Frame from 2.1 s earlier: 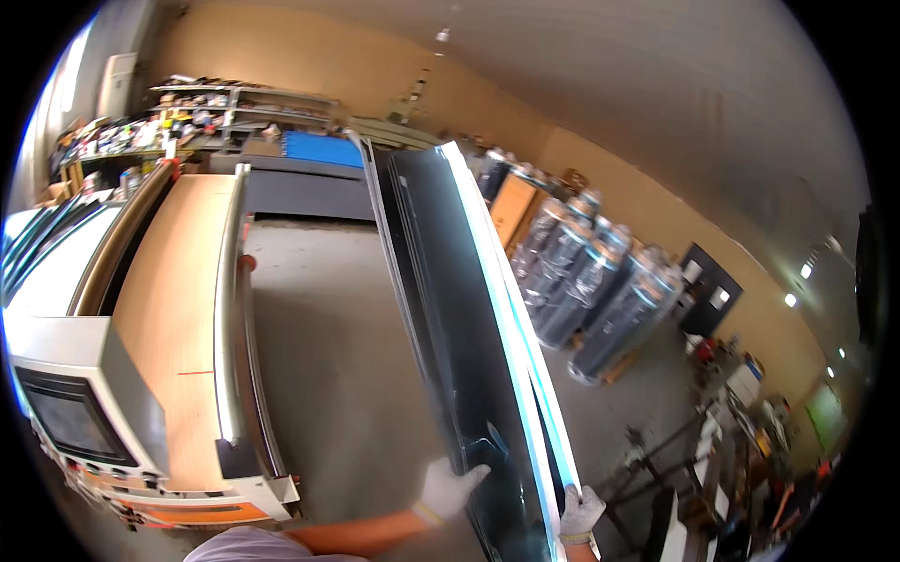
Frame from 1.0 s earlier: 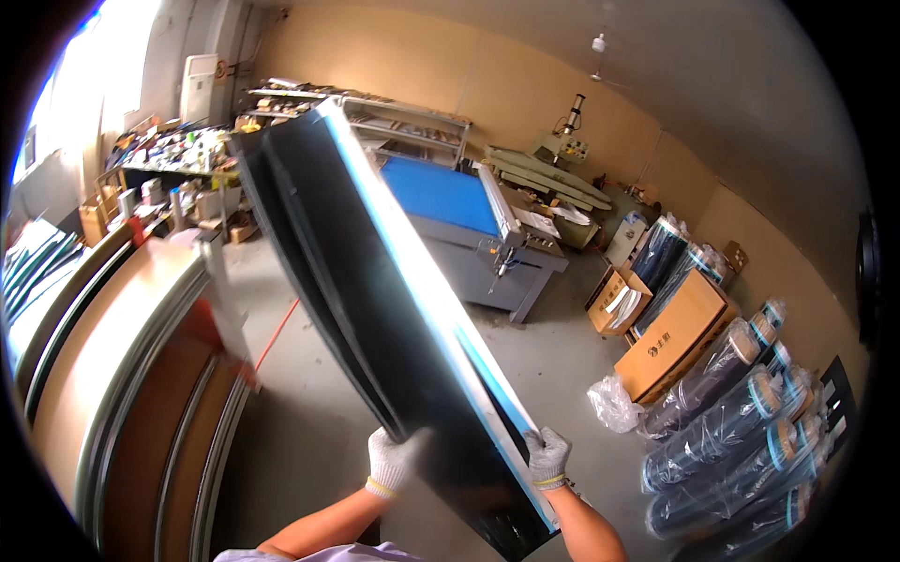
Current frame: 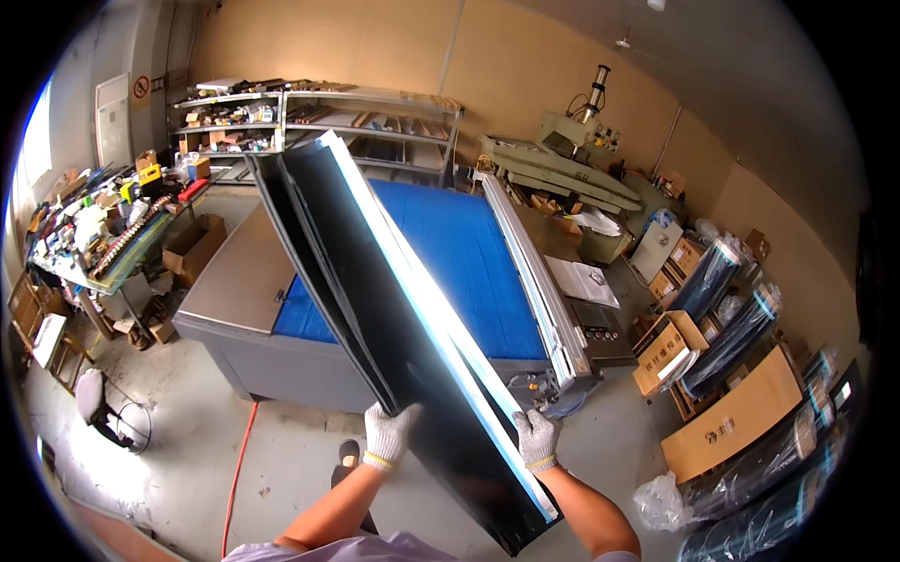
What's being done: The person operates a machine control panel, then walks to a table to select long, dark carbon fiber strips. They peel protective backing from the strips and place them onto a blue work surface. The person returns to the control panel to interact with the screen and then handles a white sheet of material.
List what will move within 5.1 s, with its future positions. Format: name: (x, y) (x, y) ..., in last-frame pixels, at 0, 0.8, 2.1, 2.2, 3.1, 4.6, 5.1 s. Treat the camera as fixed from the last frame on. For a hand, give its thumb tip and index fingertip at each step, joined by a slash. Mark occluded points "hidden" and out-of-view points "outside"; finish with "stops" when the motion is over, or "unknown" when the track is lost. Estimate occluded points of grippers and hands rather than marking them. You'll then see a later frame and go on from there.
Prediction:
bundle of long black carbon fiber strips with blue-white strips: (394, 330) (374, 284) (371, 274) (372, 270) (372, 254) stops
long white-backed sheet: hidden hidden hidden (363, 254) (399, 311) (384, 316) (385, 316)
left hand: (419, 407)/(418, 399) (344, 309)/(338, 309) (356, 309)/(354, 309) (345, 309)/(346, 300) (381, 331)/(379, 326) (317, 353)/(318, 350) (303, 350)/(302, 355)
right hand: (516, 414)/(525, 426) (390, 306)/(398, 302) (381, 325)/(382, 326) (390, 299)/(403, 286) (402, 326)/(400, 321) (429, 319)/(425, 315) (425, 317)/(426, 315)

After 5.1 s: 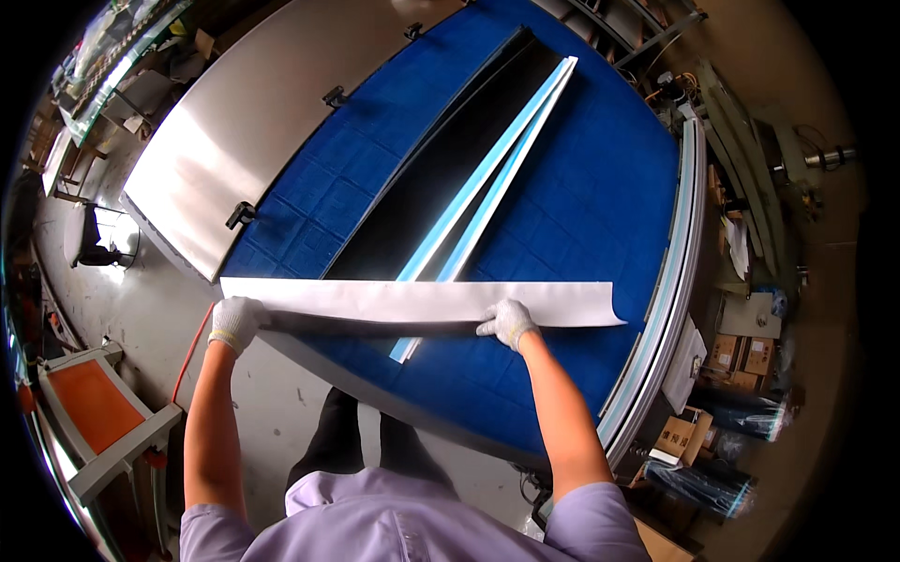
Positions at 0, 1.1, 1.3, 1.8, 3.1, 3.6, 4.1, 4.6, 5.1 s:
long white-backed sheet: (419, 303) (424, 296) (427, 300) (424, 311) (583, 323) (567, 320) (598, 314) stops
left hand: (262, 315)/(260, 318) (316, 309)/(319, 309) (278, 308)/(283, 307) (258, 304)/(261, 294) (492, 435)/(499, 414) (461, 409)/(455, 401) (509, 412)/(505, 413) (507, 401)/(504, 398) (503, 393)/(493, 386)
right hand: (481, 329)/(487, 320) (487, 323)/(487, 327) (522, 329)/(522, 331) (550, 345)/(553, 337) (540, 388)/(525, 385) (495, 423)/(498, 414) (535, 460)/(542, 451) (611, 499)/(610, 496) (579, 507)/(576, 505)

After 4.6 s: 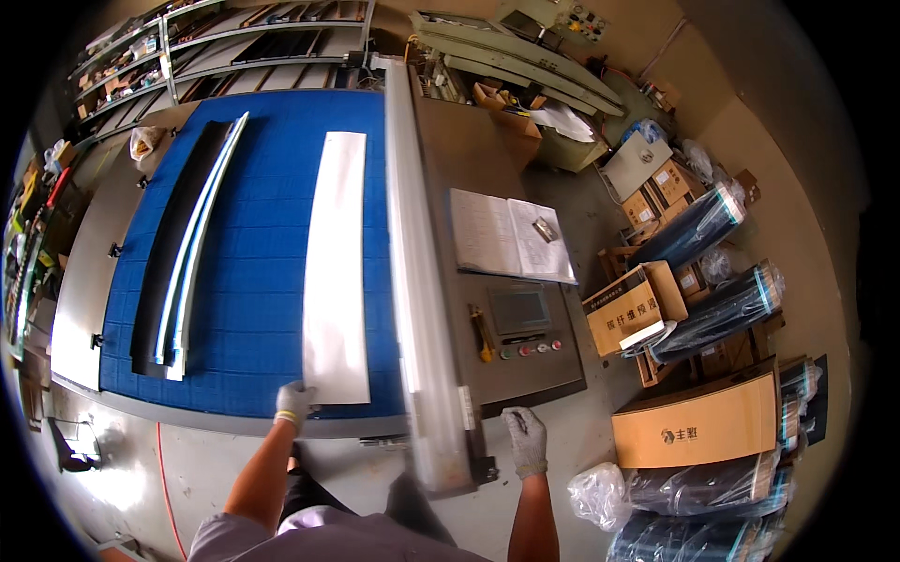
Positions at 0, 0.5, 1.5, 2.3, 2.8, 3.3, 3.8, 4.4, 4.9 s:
long white-backed sheet: (335, 264) (331, 268) (288, 262) (274, 272) (273, 270) (274, 267) (270, 269) (266, 271) (273, 267)
left hand: (315, 387)/(316, 387) (304, 382)/(297, 382) (278, 409)/(266, 401) (273, 413)/(261, 409) (279, 411)/(259, 408) (276, 409)/(257, 409) (266, 409)/(250, 411) (263, 413)/(250, 414) (276, 418)/(266, 410)
right hand: (507, 416)/(505, 413) (526, 449)/(524, 448) (559, 282)/(559, 272) (532, 286)/(533, 282) (543, 290)/(543, 288) stops

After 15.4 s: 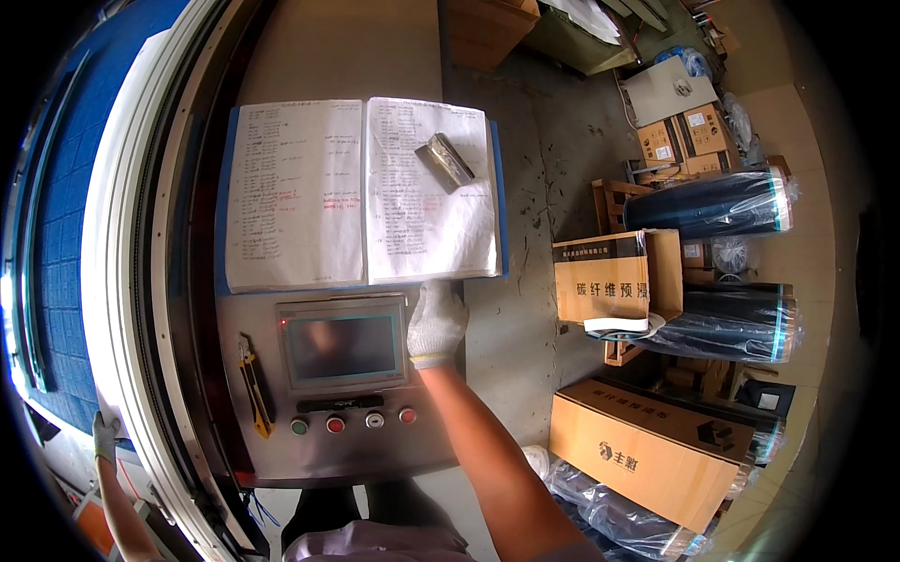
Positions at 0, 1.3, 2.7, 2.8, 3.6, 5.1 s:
long white-backed sheet: (97, 239) (97, 238) (101, 259) (102, 261) stops
right hand: (421, 293)/(428, 289) (423, 290)/(429, 289) (343, 369)/(340, 337) (340, 368)/(335, 337) (348, 370)/(345, 347) (342, 371)/(338, 350)

